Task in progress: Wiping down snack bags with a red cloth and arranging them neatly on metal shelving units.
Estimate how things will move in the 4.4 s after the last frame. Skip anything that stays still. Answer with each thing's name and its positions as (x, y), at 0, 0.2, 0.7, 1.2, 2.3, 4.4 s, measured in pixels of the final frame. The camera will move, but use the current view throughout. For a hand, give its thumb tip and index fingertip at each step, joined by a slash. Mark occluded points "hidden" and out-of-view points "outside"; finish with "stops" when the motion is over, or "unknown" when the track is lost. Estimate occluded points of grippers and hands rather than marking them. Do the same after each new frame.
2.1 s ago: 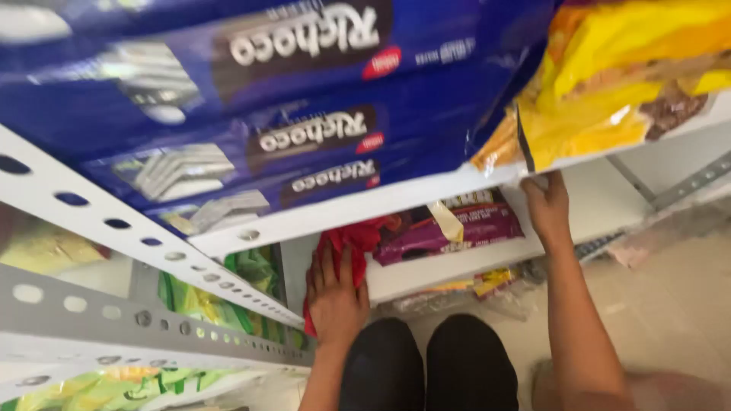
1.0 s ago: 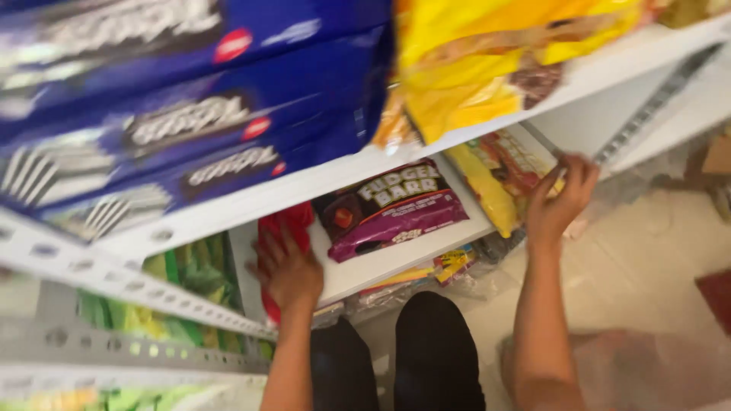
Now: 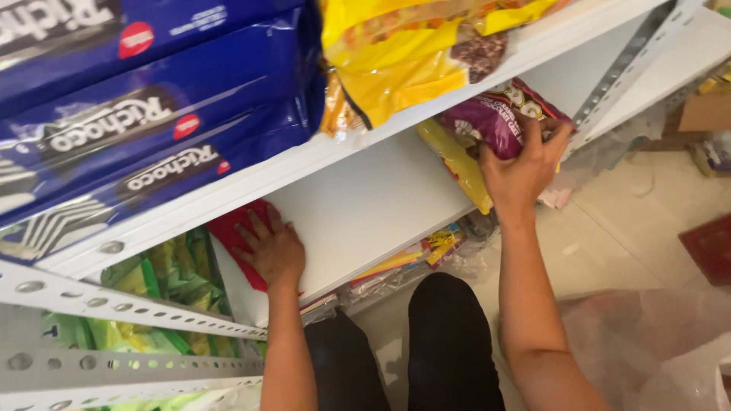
red cloth: (243, 234) (300, 220) (325, 206) (421, 180) hidden (366, 143)
left hand: (292, 225)/(270, 205) (347, 218)/(326, 200) (356, 225)/(357, 208) (193, 322)/(147, 347) (221, 302)/(181, 307) outside
right hand: (487, 144)/(519, 117) (457, 182)/(484, 133) (395, 186)/(405, 155) (405, 183)/(396, 153) (266, 144)/(253, 129) (342, 146)/(349, 124)

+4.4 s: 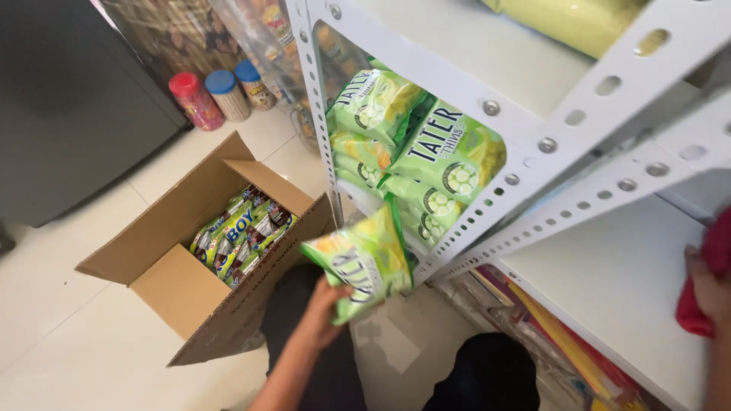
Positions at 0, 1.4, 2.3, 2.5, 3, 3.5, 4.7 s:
red cloth: (708, 274) (716, 299) stops
green Tater Thins bag: (363, 263) (467, 131) (481, 145) (487, 139) (484, 142) (489, 135) (449, 151)
left hand: (350, 291)/(362, 266) (483, 100)/(472, 75) (483, 147)/(484, 111) (498, 137)/(498, 98) (494, 127)/(494, 98) (493, 155)/(508, 102) (465, 154)/(477, 115)
right hand: (693, 249)/outside outside (590, 368)/(603, 333) (567, 323)/(579, 298) outside outside (634, 288)/(659, 275)

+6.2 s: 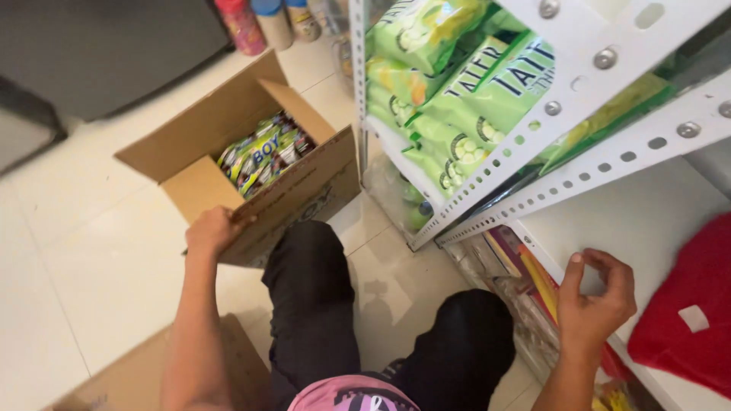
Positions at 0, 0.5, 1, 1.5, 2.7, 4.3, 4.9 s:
red cloth: (691, 308) (691, 308) (691, 308) (691, 308) (691, 308) (670, 279) (502, 238)
open cardboard box of snacks: (251, 166) (257, 182) (318, 216) (355, 263) (414, 304) (411, 264) (411, 264)
left hand: (256, 227)/(237, 225) (288, 229)/(275, 232) (391, 223)/(389, 225) (447, 262)/(441, 257) (366, 253)/(352, 201) (619, 262)/(617, 248) (496, 277)/(505, 197)
right hand: (579, 262)/(586, 264) (547, 264)/(556, 265) (529, 259)/(552, 266) (525, 252)/(564, 255) (479, 390)/(527, 356) unknown

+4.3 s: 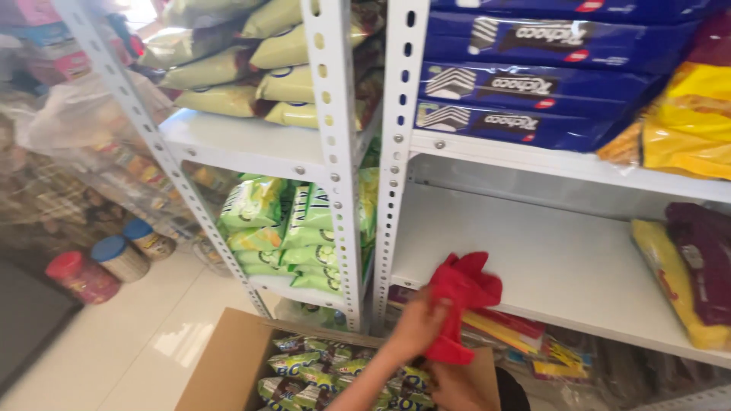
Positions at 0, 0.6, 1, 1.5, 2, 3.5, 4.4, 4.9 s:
red cloth: (460, 299) (336, 354) (367, 380) (316, 365) (381, 370) (382, 359) (389, 392) (390, 405)
green Boy Bawang snack bag: hidden (357, 326) (390, 328) (389, 366) outside (416, 381) (438, 358) (433, 366)
left hand: (442, 306)/(438, 296) (365, 384)/(333, 318) (361, 364)/(363, 347) (340, 393)/(319, 329) (374, 349)/(350, 344) (397, 369)/(389, 331) (394, 384)/(388, 376) (400, 410)/(391, 374)

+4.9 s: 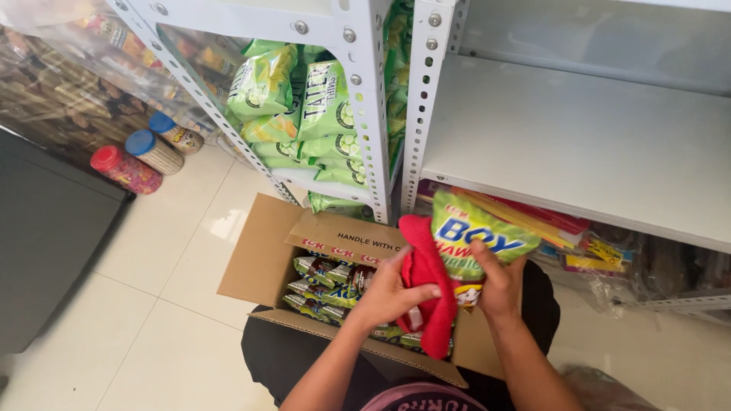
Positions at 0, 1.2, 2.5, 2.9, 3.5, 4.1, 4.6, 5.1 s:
red cloth: (428, 283) (412, 275) (430, 246) (330, 256) (393, 213) (458, 287) (466, 264) (386, 251)
green Boy Bawang snack bag: (474, 245) (478, 256) (489, 256) (454, 265) (434, 285) (379, 256) (382, 257) (421, 316)
left hand: (438, 285)/(428, 252) (399, 247)/(415, 240) (411, 214)/(413, 213) (404, 250)/(391, 227) (350, 232)/(371, 236) (462, 291)/(462, 260) (448, 280)/(440, 254) (374, 246)/(401, 246)
right hand: (472, 246)/(480, 225) (444, 263)/(461, 236) (444, 273)/(459, 247) (445, 291)/(446, 266) (441, 313)/(435, 257) (437, 288)/(442, 262) (440, 299)/(444, 265) (442, 273)/(448, 235)

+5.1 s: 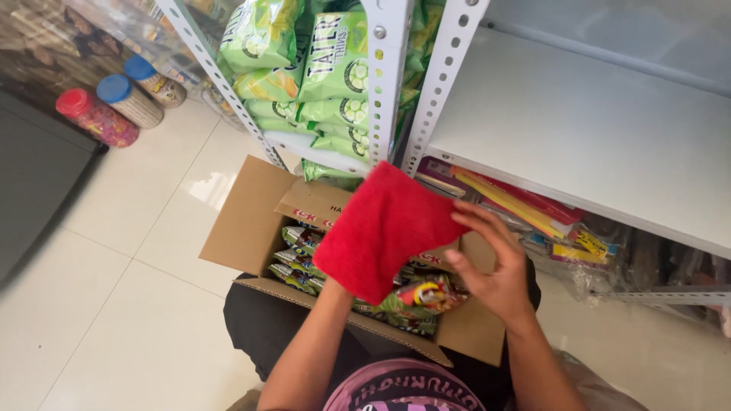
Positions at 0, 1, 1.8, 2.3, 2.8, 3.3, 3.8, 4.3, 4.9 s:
red cloth: (386, 228) (338, 216) (400, 241) (399, 205) (394, 200) (434, 245) (443, 232) (442, 188) (416, 212)
green Boy Bawang snack bag: (420, 297) (408, 313) (443, 199) (437, 257) (416, 261) (487, 191) (511, 193) (437, 272) (478, 242)
left hand: (374, 222)/(401, 224) (326, 209)/(324, 192) (409, 275)/(436, 244) (406, 248)/(396, 163) (423, 220)/(414, 203) (436, 285)/(463, 232) (435, 276)/(467, 216) (460, 238)/(485, 184) (419, 224)/(434, 213)
right hand: (446, 255)/(455, 217) (416, 310)/(410, 283) (440, 219)/(443, 200) (430, 258)/(431, 228) (413, 277)/(417, 234) (505, 195)/(474, 183) (522, 193)/(493, 188) (453, 227)/(445, 218) (493, 257)/(500, 231)

